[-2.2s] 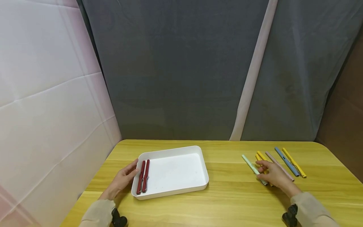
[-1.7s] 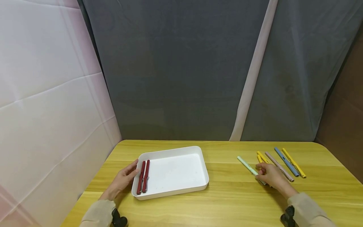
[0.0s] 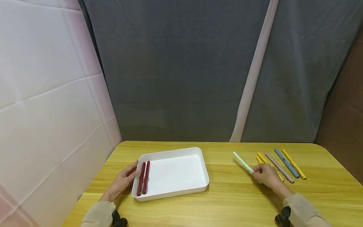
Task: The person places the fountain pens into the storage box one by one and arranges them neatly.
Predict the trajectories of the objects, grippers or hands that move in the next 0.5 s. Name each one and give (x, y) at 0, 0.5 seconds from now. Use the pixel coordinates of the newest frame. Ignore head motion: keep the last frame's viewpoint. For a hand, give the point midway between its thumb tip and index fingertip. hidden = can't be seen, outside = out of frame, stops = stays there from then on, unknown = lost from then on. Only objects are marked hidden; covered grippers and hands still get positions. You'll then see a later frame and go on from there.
mint green fountain pen: (247, 166) (241, 160)
right hand: (244, 173) (235, 166)

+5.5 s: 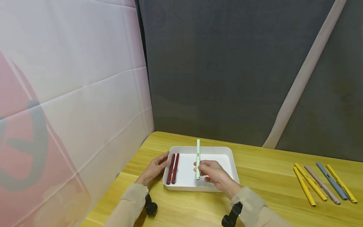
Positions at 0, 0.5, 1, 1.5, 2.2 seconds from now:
mint green fountain pen: (198, 159) (197, 158) (197, 157) (194, 155) (190, 158)

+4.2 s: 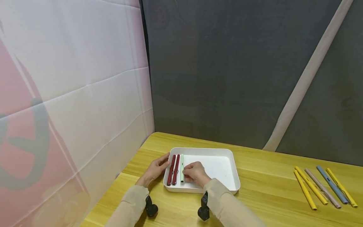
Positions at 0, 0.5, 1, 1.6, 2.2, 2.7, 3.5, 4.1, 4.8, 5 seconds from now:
right hand: (175, 170) (175, 171) (174, 171) (174, 172) (175, 171) (175, 170) (174, 169) (181, 164) (208, 160) (221, 160)

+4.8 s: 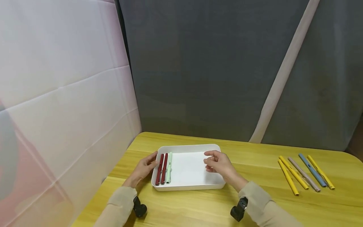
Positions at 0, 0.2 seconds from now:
right hand: (196, 157) (209, 157)

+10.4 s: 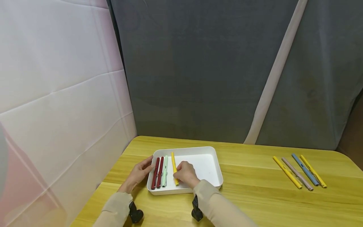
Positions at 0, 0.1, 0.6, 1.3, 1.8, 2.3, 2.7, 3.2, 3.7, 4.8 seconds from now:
right hand: (169, 173) (169, 173) (168, 173) (163, 173) (163, 173) (163, 172) (163, 172) (165, 169) (175, 163) (217, 160)

